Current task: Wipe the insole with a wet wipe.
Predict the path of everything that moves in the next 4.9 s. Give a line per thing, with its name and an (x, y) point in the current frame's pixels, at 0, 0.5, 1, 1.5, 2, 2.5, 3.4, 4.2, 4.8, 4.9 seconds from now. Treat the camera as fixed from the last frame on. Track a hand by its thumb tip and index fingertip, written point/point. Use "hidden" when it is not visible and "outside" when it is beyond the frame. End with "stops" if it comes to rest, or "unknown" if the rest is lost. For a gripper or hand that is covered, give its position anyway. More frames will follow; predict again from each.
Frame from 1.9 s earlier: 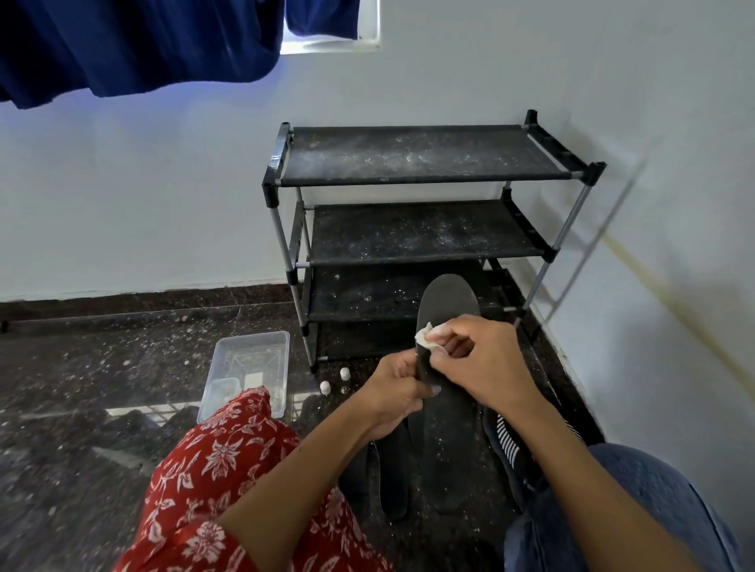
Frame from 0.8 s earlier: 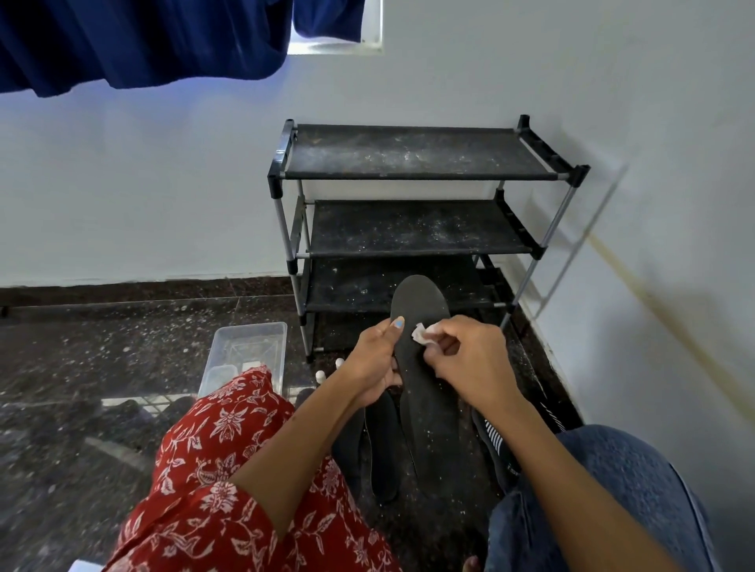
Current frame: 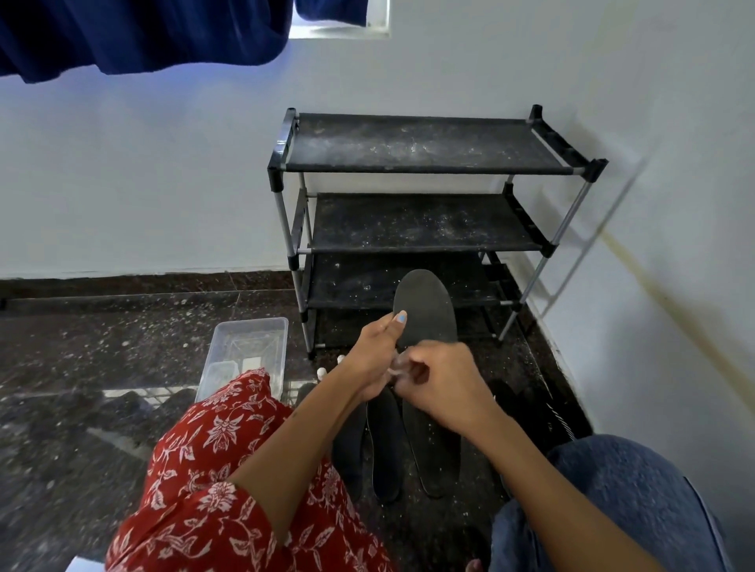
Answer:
dark grey insole: (429, 372) (425, 374) (426, 368) (419, 370) (423, 365) (413, 351) (421, 361) (427, 363) (421, 366) (427, 369)
crumpled white wet wipe: (398, 367) (417, 334) (397, 359) (416, 338) (396, 366) (420, 401) (409, 354) (437, 321) (425, 326) (435, 319)
left hand: (404, 313)/(425, 318) (403, 309)/(425, 315) (402, 310)/(422, 318) (398, 308)/(421, 313) (397, 308)/(419, 311) (389, 299)/(410, 303) (399, 309)/(420, 311) (409, 315)/(430, 321) (404, 315)/(422, 321) (410, 318)/(429, 324)
right hand: (400, 379)/(392, 368) (423, 344)/(418, 332) (400, 369)/(395, 358) (422, 352)/(417, 340) (402, 381)/(392, 368) (411, 391)/(402, 382) (419, 372)/(408, 361) (447, 321)/(443, 316) (435, 346)/(428, 319) (449, 335)/(442, 315)

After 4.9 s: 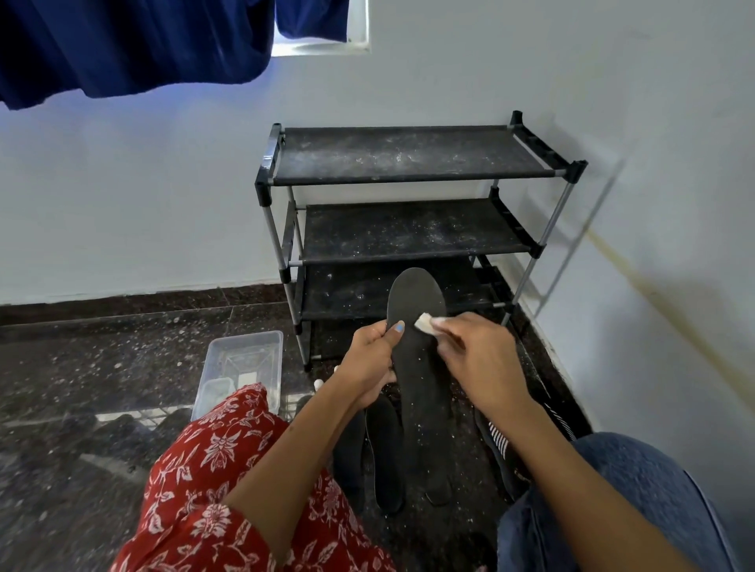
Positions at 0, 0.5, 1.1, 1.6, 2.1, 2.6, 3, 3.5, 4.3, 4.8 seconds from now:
dark grey insole: (421, 375) (412, 361) (417, 360) (417, 363) (414, 352) (409, 345) (415, 347) (412, 356) (411, 353) (406, 338)
crumpled white wet wipe: (427, 324) (399, 395) (421, 336) (426, 331) (397, 368) (393, 351) (398, 338) (407, 342) (407, 345) (397, 355)
left hand: (402, 325)/(422, 330) (391, 320)/(409, 323) (401, 319)/(418, 322) (400, 324)/(415, 332) (398, 326)/(412, 337) (390, 317)/(406, 325) (394, 318)/(414, 331) (392, 321)/(416, 325) (399, 329)/(417, 332) (387, 321)/(404, 318)
right hand: (441, 340)/(433, 320) (413, 402)/(401, 388) (432, 352)/(424, 335) (440, 349)/(432, 335) (410, 381)/(397, 371) (409, 365)/(399, 357) (413, 355)/(405, 344) (424, 354)/(413, 341) (423, 359)/(411, 344) (414, 370)/(403, 357)

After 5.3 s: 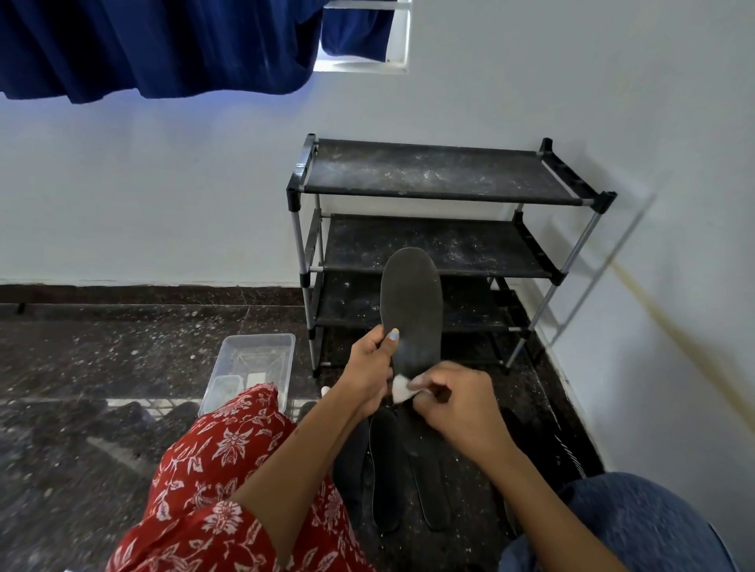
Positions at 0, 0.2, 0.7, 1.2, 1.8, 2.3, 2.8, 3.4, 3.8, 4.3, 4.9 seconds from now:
dark grey insole: (415, 351) (421, 349) (413, 353) (413, 345) (436, 366) (427, 365) (434, 382) (438, 368) (439, 372) (438, 384) (456, 403)
crumpled white wet wipe: (402, 389) (420, 364) (402, 388) (423, 358) (442, 329) (403, 373) (434, 347) (414, 384) (407, 392) (460, 334) (500, 302)
left hand: (396, 331)/(412, 325) (402, 333)/(417, 330) (393, 331)/(410, 330) (396, 328)/(412, 332) (426, 350)/(449, 353) (379, 314)/(437, 337) (420, 343)/(451, 349) (406, 330)/(445, 341) (406, 330)/(445, 343) (416, 340)/(442, 339) (437, 357)/(456, 346)
right hand: (423, 394)/(409, 384) (439, 376)/(428, 361) (422, 397)/(410, 385) (438, 373)/(430, 357) (458, 347)/(450, 325) (416, 390)/(396, 379) (450, 363)/(439, 344) (415, 389)/(411, 380) (416, 389)/(407, 387) (464, 345)/(456, 334) (514, 318)/(508, 303)

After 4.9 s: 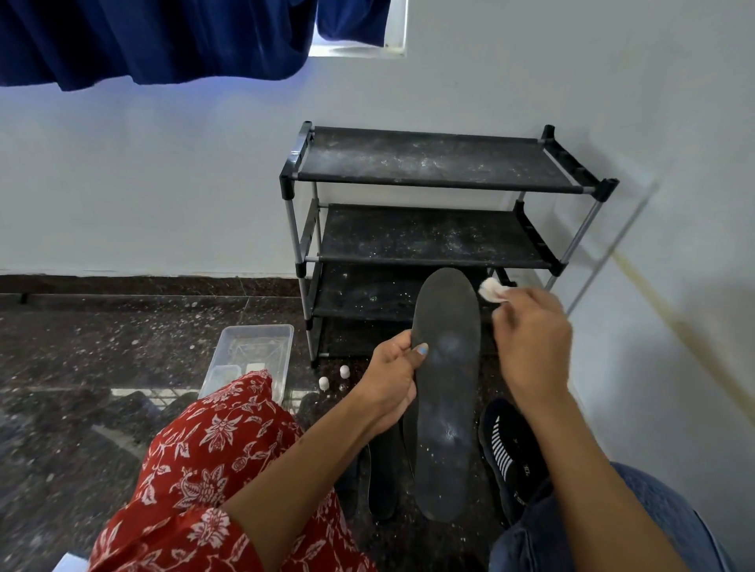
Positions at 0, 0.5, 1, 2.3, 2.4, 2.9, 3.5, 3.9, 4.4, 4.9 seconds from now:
dark grey insole: (446, 392) (449, 392) (432, 358) (429, 343) (426, 336) (421, 319) (423, 306) (420, 302) stops
crumpled white wet wipe: (492, 290) (481, 296) (461, 321) (474, 314) (456, 323) (403, 373) (415, 353) (400, 381) (433, 333) (408, 357)
left hand: (428, 346)/(447, 334) (432, 348)/(452, 340) (409, 321)/(428, 315) (414, 323)/(432, 311) (411, 318)/(428, 308) (409, 317)/(427, 313) stops
right hand: (506, 306)/(500, 290) (494, 312)/(489, 297) (473, 337)/(467, 319) (484, 328)/(477, 313) (464, 336)/(458, 319) (414, 382)/(404, 366) (426, 370)/(418, 353) (410, 393)/(400, 381) (445, 355)/(437, 337) (420, 375)/(409, 360)

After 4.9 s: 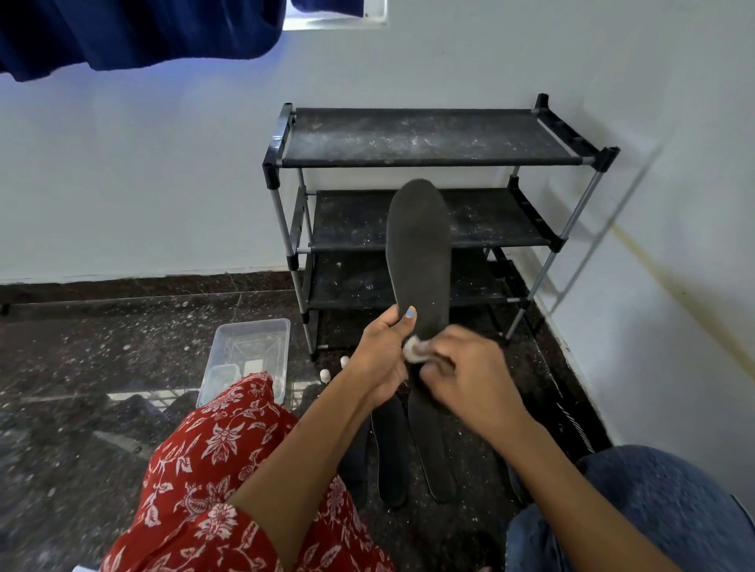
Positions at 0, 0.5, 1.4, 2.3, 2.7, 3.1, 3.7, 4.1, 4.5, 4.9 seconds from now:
dark grey insole: (422, 289) (415, 284) (414, 288) (397, 281) (398, 280) (400, 282) (393, 284) stops
crumpled white wet wipe: (414, 349) (411, 348) (433, 319) (408, 389) (409, 370) (409, 348) (397, 367) (398, 365) (398, 388) (400, 357)
left hand: (416, 310)/(434, 305) (409, 306)/(427, 302) (406, 304)/(426, 301) (389, 301)/(408, 294) stops
right hand: (428, 367)/(415, 352) (428, 357)/(415, 347) (448, 335)/(437, 318) (425, 388)/(411, 388) (425, 370)/(412, 369) (424, 353)/(416, 351) (414, 381)/(402, 378) (416, 379)/(398, 373) (414, 385)/(403, 390) (418, 357)/(407, 358)

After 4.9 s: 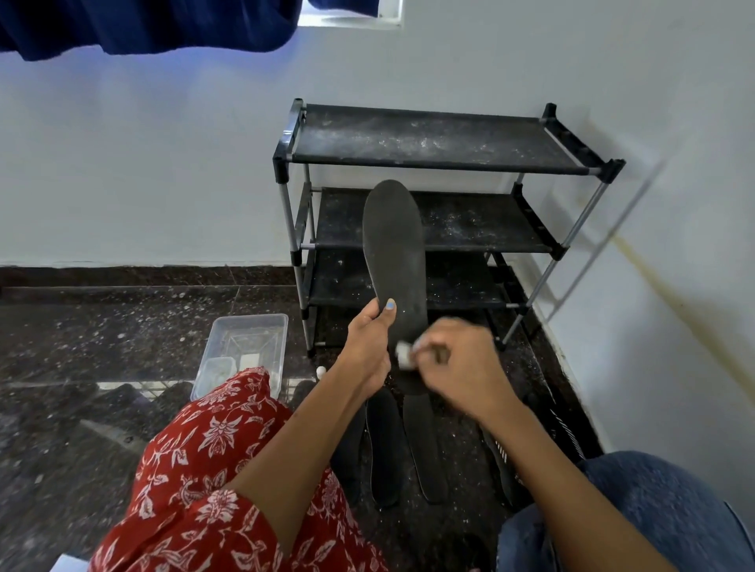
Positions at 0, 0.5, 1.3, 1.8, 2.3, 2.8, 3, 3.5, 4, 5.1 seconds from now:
crumpled white wet wipe: (405, 355) (416, 317) (413, 410) (414, 354) (428, 337) (396, 348) (404, 386) (403, 359) (389, 348) (428, 330)
left hand: (393, 304)/(409, 297) (398, 307)/(418, 304) (387, 308)/(405, 303) (389, 307)/(407, 300) (386, 304)/(405, 297) (386, 303)/(405, 298) (378, 297)/(396, 294) (378, 297)/(396, 292) (384, 299)/(401, 293) (390, 302)/(410, 291)
right hand: (423, 356)/(411, 356) (440, 333)/(422, 325) (422, 398)/(413, 403) (435, 360)/(419, 353) (445, 355)/(429, 332) (418, 365)/(399, 346) (415, 383)/(413, 390) (419, 377)/(408, 370) (404, 361)/(391, 358) (452, 327)/(436, 330)

